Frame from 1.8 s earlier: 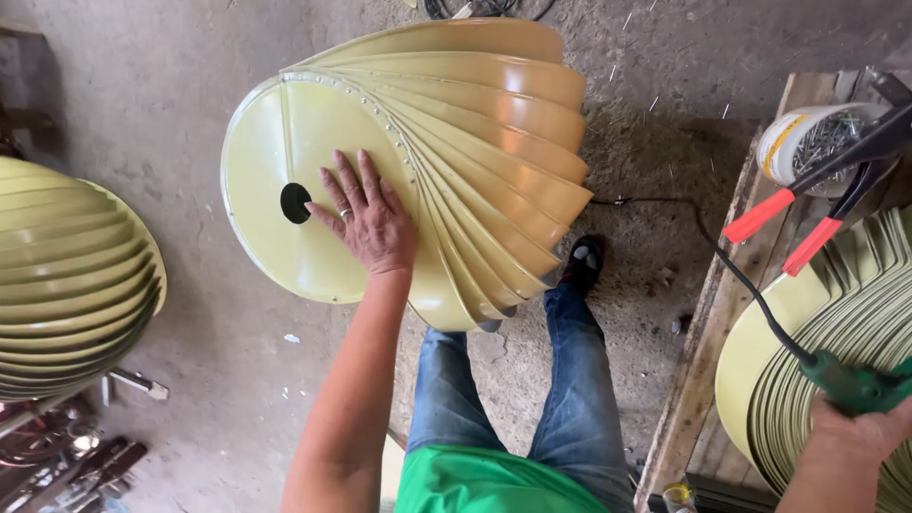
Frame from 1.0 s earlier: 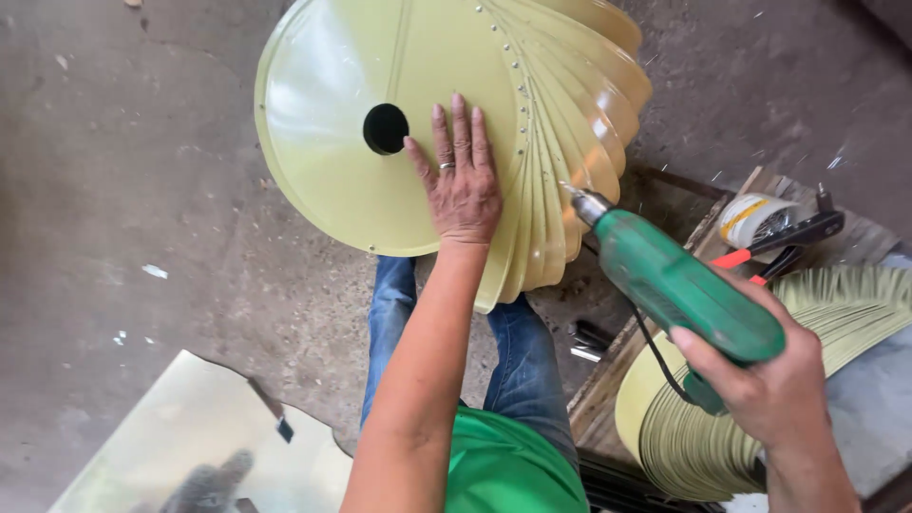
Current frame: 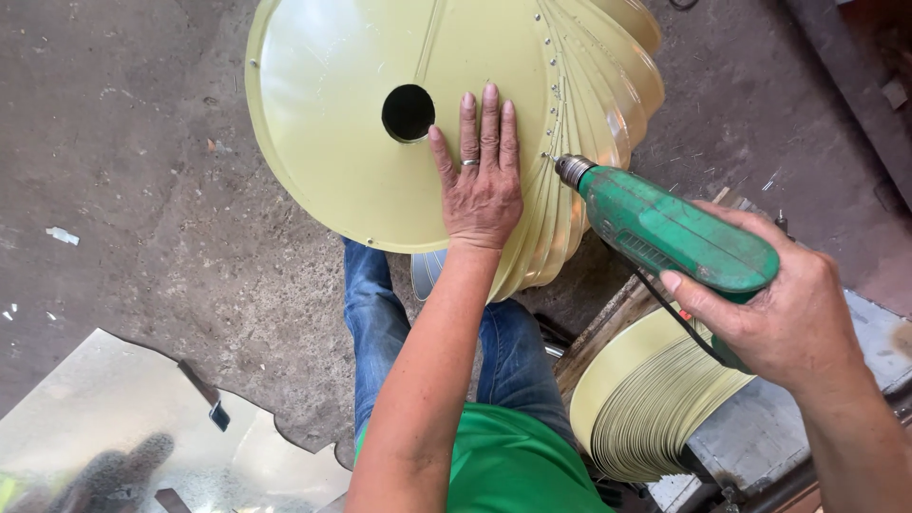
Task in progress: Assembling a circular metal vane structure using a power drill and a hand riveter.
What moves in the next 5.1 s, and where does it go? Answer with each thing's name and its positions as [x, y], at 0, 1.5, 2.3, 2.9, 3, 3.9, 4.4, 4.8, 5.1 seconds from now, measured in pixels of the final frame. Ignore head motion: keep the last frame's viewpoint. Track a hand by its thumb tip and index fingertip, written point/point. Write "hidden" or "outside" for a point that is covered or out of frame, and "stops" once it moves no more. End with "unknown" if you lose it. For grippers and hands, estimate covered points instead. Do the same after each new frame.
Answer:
green power drill: [673, 235] [682, 193] [684, 186] [685, 185] [684, 184] [653, 183] [639, 180] [631, 176] [619, 172]
right hand: [667, 282]/[697, 212] [679, 239]/[705, 160] [683, 233]/[708, 157] [683, 229]/[701, 155] [683, 233]/[703, 157] [646, 231]/[674, 156] [634, 231]/[664, 152] [633, 226]/[660, 149] [623, 226]/[650, 138]

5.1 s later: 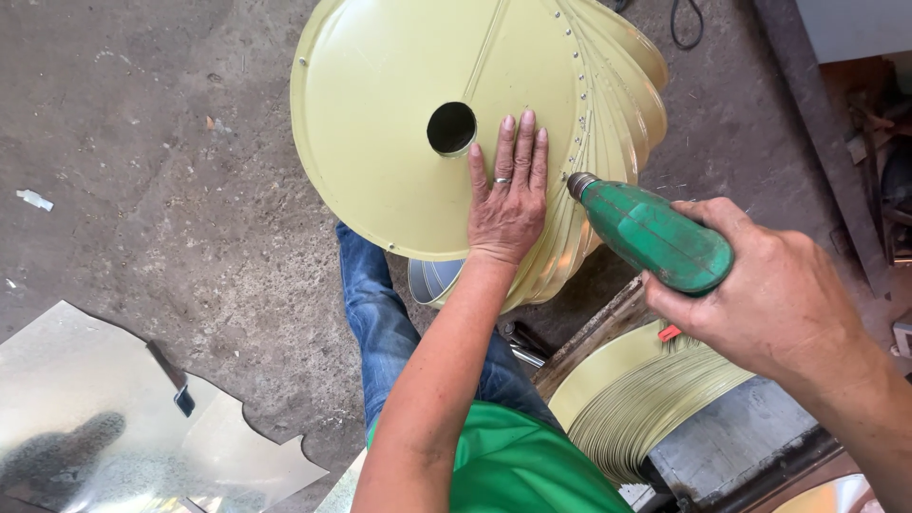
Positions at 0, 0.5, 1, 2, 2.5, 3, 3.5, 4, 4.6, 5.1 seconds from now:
green power drill: [653, 235] [655, 233] [656, 228] [658, 228] [661, 228] [662, 230] [656, 229] [745, 272] [700, 446] [656, 431]
left hand: [533, 173]/[538, 128] [533, 173]/[539, 127] [533, 171]/[538, 127] [533, 174]/[536, 125] [534, 171]/[538, 124] [533, 169]/[538, 121] [536, 171]/[542, 122] [534, 170]/[544, 123] [507, 162]/[509, 129] [506, 151]/[498, 108]
right hand: [650, 286]/[684, 209] [646, 278]/[684, 206] [649, 281]/[684, 203] [643, 276]/[675, 201] [649, 273]/[681, 201] [647, 274]/[681, 201] [646, 279]/[673, 205] [699, 315]/[734, 241] [722, 471]/[683, 424] [658, 450]/[649, 419]

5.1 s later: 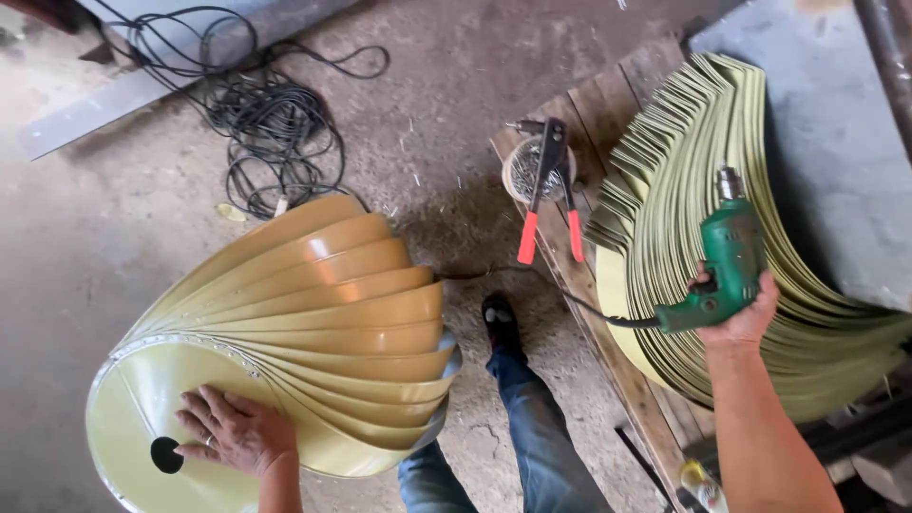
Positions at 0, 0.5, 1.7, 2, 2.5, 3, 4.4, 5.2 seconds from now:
green power drill: [730, 264] [660, 268] [697, 246] stops
hand riveter with red grips: [550, 178] [550, 178] [405, 296] [261, 379] [222, 407] [211, 423] [272, 395] [283, 389]
left hand: [228, 393]/[202, 384] [217, 422]/[184, 416] [227, 405]/[189, 402] [220, 413]/[182, 403] [214, 416]/[176, 403] [225, 414]/[175, 411] [248, 405]/[202, 396] [245, 406]/[202, 396]
right hand: [773, 269]/[721, 253] [641, 172]/[631, 159] [402, 283]/[403, 245] [268, 379]/[252, 331] [258, 391]/[195, 362] [264, 407]/[202, 384] [298, 412]/[326, 387] [317, 410]/[328, 379]

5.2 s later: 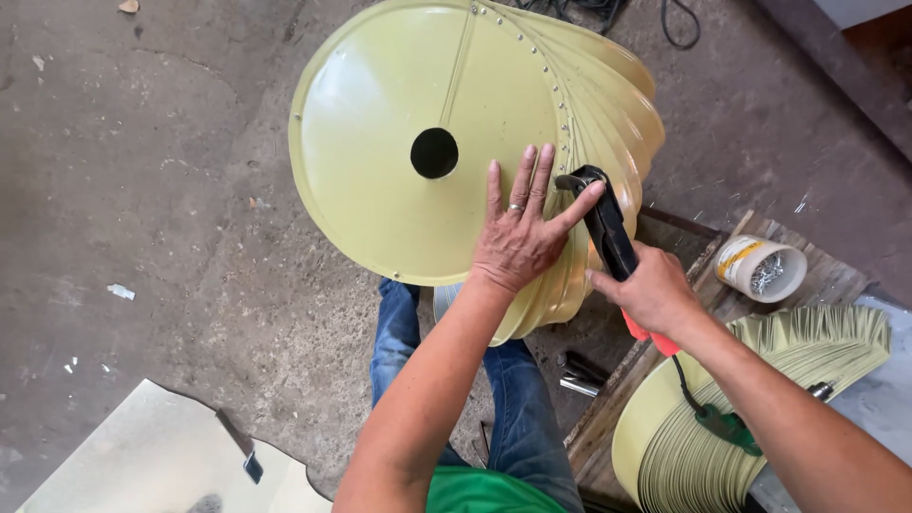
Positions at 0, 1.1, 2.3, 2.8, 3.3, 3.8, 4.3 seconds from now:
hand riveter with red grips: [614, 245] [618, 247] [711, 374] [696, 343] [678, 343] [655, 361] [645, 372]
small silver rivet: hidden hidden hidden hidden hidden [773, 268] [766, 432]
left hand: [559, 215]/[601, 183] [554, 210]/[604, 166] [611, 287]/[597, 270] [714, 386]/[686, 375] [700, 379]/[672, 368] [674, 403]/[652, 393] [638, 430]/[620, 407]
right hand: [587, 281]/[609, 268] [599, 273]/[631, 282] [722, 395]/[705, 407] [756, 306]/[753, 300] [728, 259]/[731, 259] [772, 276]/[774, 277] [785, 443]/[785, 422]

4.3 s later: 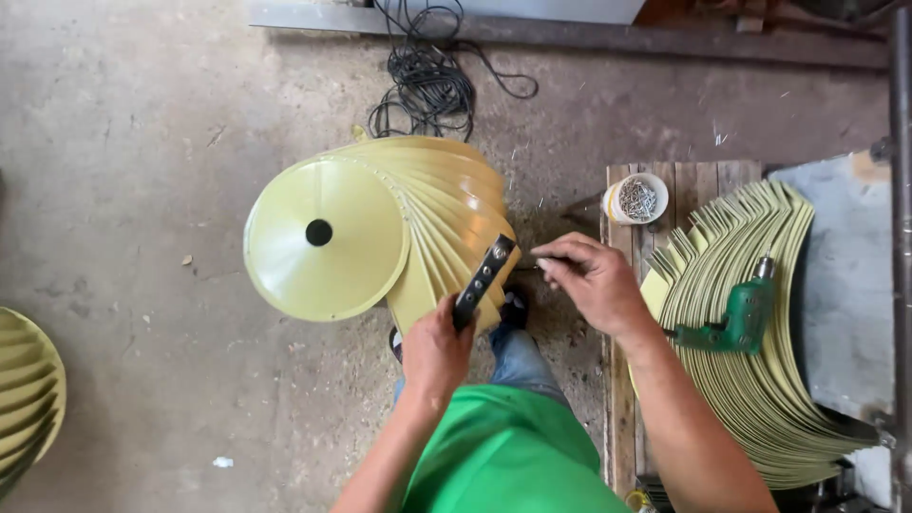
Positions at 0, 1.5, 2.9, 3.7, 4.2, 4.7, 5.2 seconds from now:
hand riveter with red grips: [482, 282] [408, 299] [620, 215] [613, 224] stops
curved yellow metal vane: hidden hidden hidden [595, 352] [599, 404] [681, 500] [711, 285]
small silver rivet: [533, 261] [405, 243] hidden hidden hidden hidden hidden
left hand: [476, 315]/[461, 308] [392, 360]/[368, 361] [491, 343]/[476, 324] [475, 355]/[467, 333] [450, 363]/[445, 339] [518, 363]/[513, 340] [685, 414]/[676, 346]
right hand: [547, 260]/[540, 248] [411, 336]/[418, 321] [613, 213]/[645, 221] [641, 420]/[626, 413] [627, 426]/[618, 426] [731, 501]/outside [629, 422]/[678, 450]

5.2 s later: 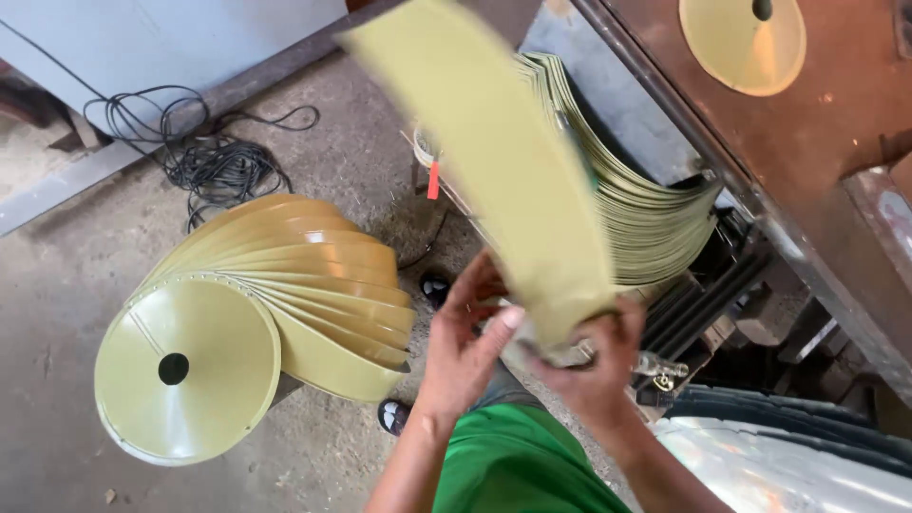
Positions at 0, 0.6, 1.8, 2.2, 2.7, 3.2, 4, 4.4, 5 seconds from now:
curved yellow metal vane: [499, 171] [376, 305] [320, 391] [306, 386] [303, 388] [296, 392] [289, 403] [289, 397] [275, 392]
left hand: [530, 322]/[492, 261] [398, 410]/[417, 402] [192, 461]/[221, 436] [238, 415]/[218, 417] [284, 410]/[286, 432] [190, 461]/[213, 437] [202, 457]/[232, 437] [100, 341]/[66, 352] [138, 305]/[97, 304]
right hand: [525, 341]/[572, 336] [358, 286]/[360, 274] [303, 400]/[303, 348] [298, 401]/[298, 352] [304, 400]/[297, 353] [283, 400]/[283, 351] [264, 385]/[260, 352] [270, 377]/[265, 350] [256, 368]/[250, 344]

